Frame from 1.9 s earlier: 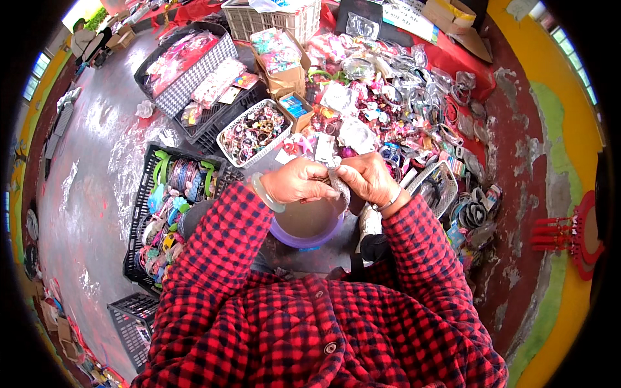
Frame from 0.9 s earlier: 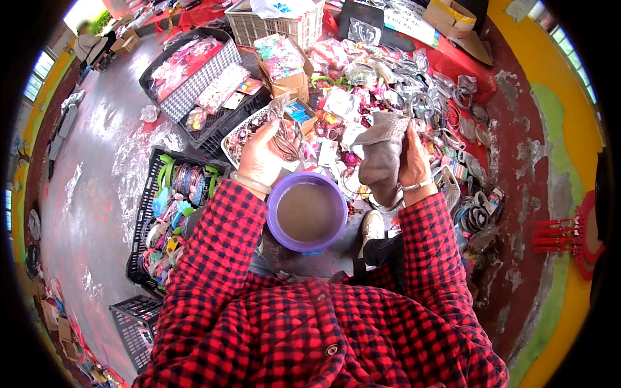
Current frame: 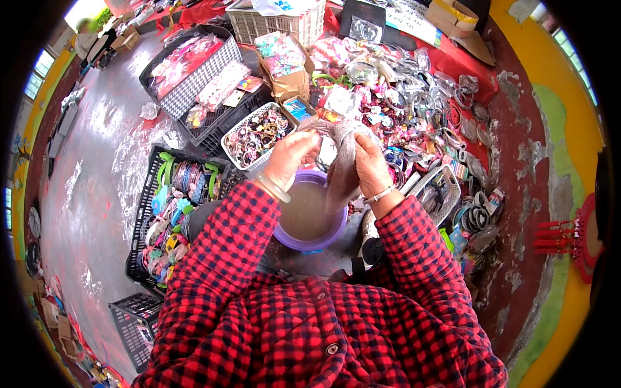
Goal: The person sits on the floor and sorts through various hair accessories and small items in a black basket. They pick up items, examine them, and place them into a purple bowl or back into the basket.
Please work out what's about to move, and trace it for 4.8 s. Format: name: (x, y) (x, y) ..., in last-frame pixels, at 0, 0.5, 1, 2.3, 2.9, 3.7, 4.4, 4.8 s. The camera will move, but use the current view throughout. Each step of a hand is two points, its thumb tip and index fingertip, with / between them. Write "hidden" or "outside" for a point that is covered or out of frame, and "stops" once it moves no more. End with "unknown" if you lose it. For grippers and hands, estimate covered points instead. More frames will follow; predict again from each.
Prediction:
grey wiping cloth: (344, 165) (328, 174) (321, 186) (317, 184) (319, 179) (365, 207) (362, 209) (355, 210)
bunch of thin brown and grey headbands: (316, 130) (310, 136) (305, 144) (319, 135) (300, 128) (163, 238) (198, 222) (200, 221)
left hand: (315, 140)/(322, 142) (307, 135)/(314, 135) (292, 129)/(300, 130) (301, 128)/(317, 136) (272, 117)/(282, 126) (167, 241)/(160, 232) (207, 230)/(203, 226) (220, 226)/(214, 225)
right hand: (348, 141)/(339, 138) (325, 157)/(316, 157) (321, 179)/(315, 185) (323, 178)/(327, 175) (328, 180)/(335, 173) (371, 177)/(373, 172) (365, 187)/(370, 187) (359, 190)/(365, 189)

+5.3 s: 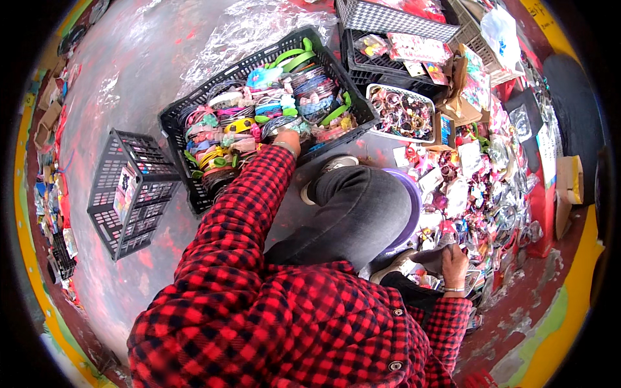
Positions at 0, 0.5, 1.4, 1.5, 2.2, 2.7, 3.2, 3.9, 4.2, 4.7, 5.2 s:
grey wiping cloth: (430, 259) (431, 262) (477, 300) (468, 299) hidden hidden (482, 262) (465, 266) (489, 260) (489, 268) (504, 264)
bunch of thin brown and black headbands: hidden hidden hidden hidden hidden hidden (506, 235) (491, 187) (492, 197) (481, 211) (457, 243)
left hand: (294, 142)/(293, 139) (287, 143)/(288, 131) (364, 100)/(363, 98) (434, 127)/(431, 125) (453, 229)/(451, 226) (447, 233)/(446, 231) (471, 231)/(466, 226) (483, 194)/(484, 192) (482, 214)/(485, 205) (472, 228)/(477, 221) (440, 250)/(438, 249)
right hand: (447, 250)/(449, 253) (449, 251)/(451, 253) (507, 297)/(502, 294) (497, 290)/(493, 289) (430, 259)/(434, 252) (433, 252)/(432, 251) (493, 253)/(496, 244) (496, 244)/(496, 236) (510, 252)/(506, 243) (509, 254)/(506, 250) (524, 260)/(524, 255)

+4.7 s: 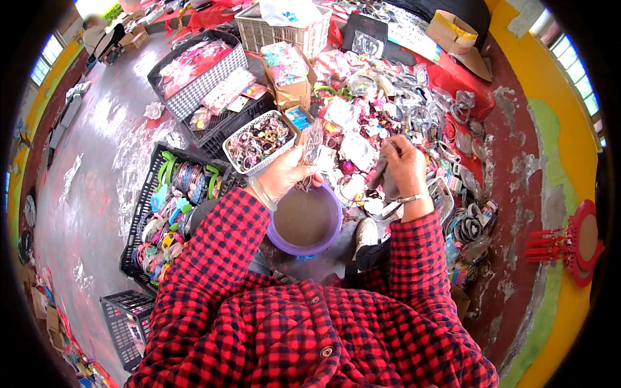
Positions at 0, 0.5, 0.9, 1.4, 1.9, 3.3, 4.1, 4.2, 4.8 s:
grey wiping cloth: (385, 175) (379, 158) (321, 158) (320, 211) (315, 207) (342, 200) (331, 211) (335, 210) (337, 201)
bunch of thin brown and black headbands: (311, 150) (332, 188) (323, 179) (319, 167) (321, 174) (329, 178) stops
left hand: (316, 169)/(321, 159) (320, 207)/(321, 208) (315, 179)/(325, 168) (321, 195)/(323, 193) (319, 196)/(327, 191) (316, 199)/(319, 194) (321, 199)/(326, 193) stops
right hand: (388, 145)/(387, 145) (393, 133)/(391, 130) (329, 197)/(327, 187) (311, 187)/(320, 176) (313, 177)/(326, 182) (340, 163)/(346, 173) (325, 174)/(333, 180) (329, 173)/(337, 179) (333, 168)/(342, 176)

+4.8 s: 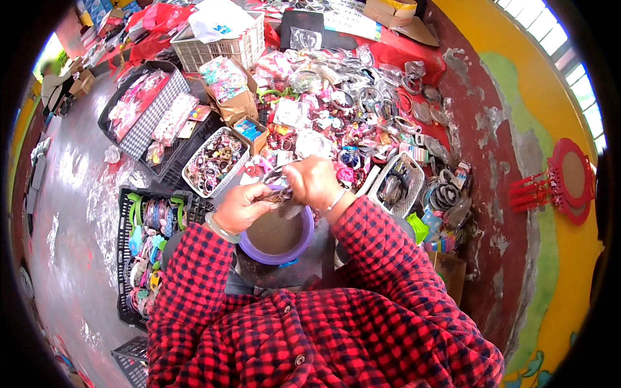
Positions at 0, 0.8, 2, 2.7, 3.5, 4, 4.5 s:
grey wiping cloth: (292, 207) (323, 154) (278, 178) (271, 228) (292, 171) (300, 180) (259, 216)
bunch of thin brown and black headbands: (278, 186) (235, 155) (233, 158) (276, 189) (232, 152) (263, 154) (241, 168)
left hand: (276, 204)/(279, 201) (230, 168)/(232, 158) (237, 165)/(236, 150) (274, 215)/(284, 191) (244, 171)/(243, 160) (270, 179)/(268, 179) (241, 159)/(253, 166)
right hand: (279, 176)/(292, 181) (334, 129)/(330, 131) (291, 165)/(296, 172) (257, 227)/(246, 217) (273, 177)/(268, 167) (277, 164)/(269, 155) (255, 185)/(249, 188)

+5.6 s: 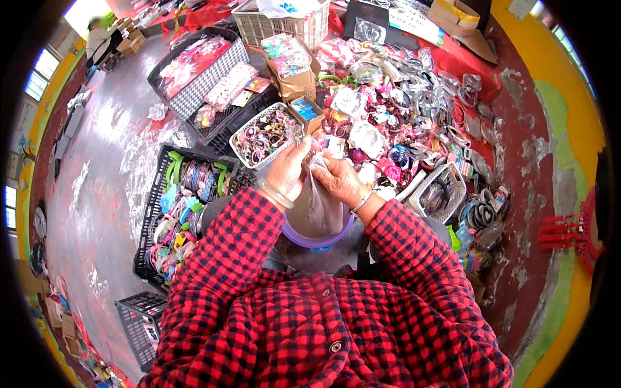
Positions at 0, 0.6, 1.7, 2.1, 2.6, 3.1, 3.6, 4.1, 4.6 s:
grey wiping cloth: (321, 202) (309, 194) (312, 199) (312, 198) (323, 204) (365, 141) (328, 146) (314, 151) (324, 162)
bunch of thin brown and black headbands: (307, 147) (294, 160) (286, 154) (301, 149) (282, 135) (298, 134) (329, 170) (320, 174) (324, 178)
left hand: (306, 139)/(315, 147) (283, 129)/(291, 136) (272, 120)/(288, 129) (284, 124)/(293, 133) (248, 114)/(256, 122) (313, 157)/(316, 152) (335, 189)/(338, 188) (328, 181)/(326, 188) (327, 192)/(331, 195)
right hand: (314, 169)/(312, 170) (308, 188)/(307, 191) (308, 193)/(311, 191) (306, 183)/(308, 191) (314, 186)/(313, 192) (400, 120)/(380, 111) (331, 155)/(330, 147) (323, 165)/(320, 151) (330, 160)/(333, 162)

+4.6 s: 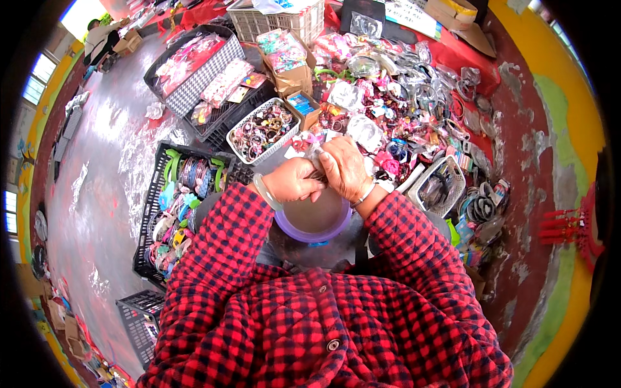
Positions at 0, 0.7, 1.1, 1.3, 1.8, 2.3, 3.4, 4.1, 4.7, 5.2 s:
grey wiping cloth: (317, 155) (323, 165) (347, 169) (337, 180) (336, 160) (359, 156) (324, 159) (307, 176) (311, 163) (307, 179)
bunch of thin brown and black headbands: (318, 172) (316, 175) (323, 170) (322, 166) (322, 167) (313, 162) (318, 120) (288, 139) (296, 144) (275, 150)
left hand: (321, 186)/(326, 189) (317, 189)/(319, 191) (312, 187)/(320, 181) (325, 180)/(329, 169) (321, 181)/(323, 180) (304, 173)/(304, 172) (309, 143)/(311, 136) (282, 125)/(300, 130) (287, 127)/(307, 133) (256, 119)/(273, 121)
right hand: (323, 153)/(327, 156) (326, 156)/(329, 161) (348, 130)/(343, 147) (324, 157)/(326, 153) (334, 146)/(335, 145) (366, 123)/(366, 135) (332, 132)/(325, 128) (300, 170)/(293, 176) (308, 158)/(303, 163) (299, 178)/(293, 173)

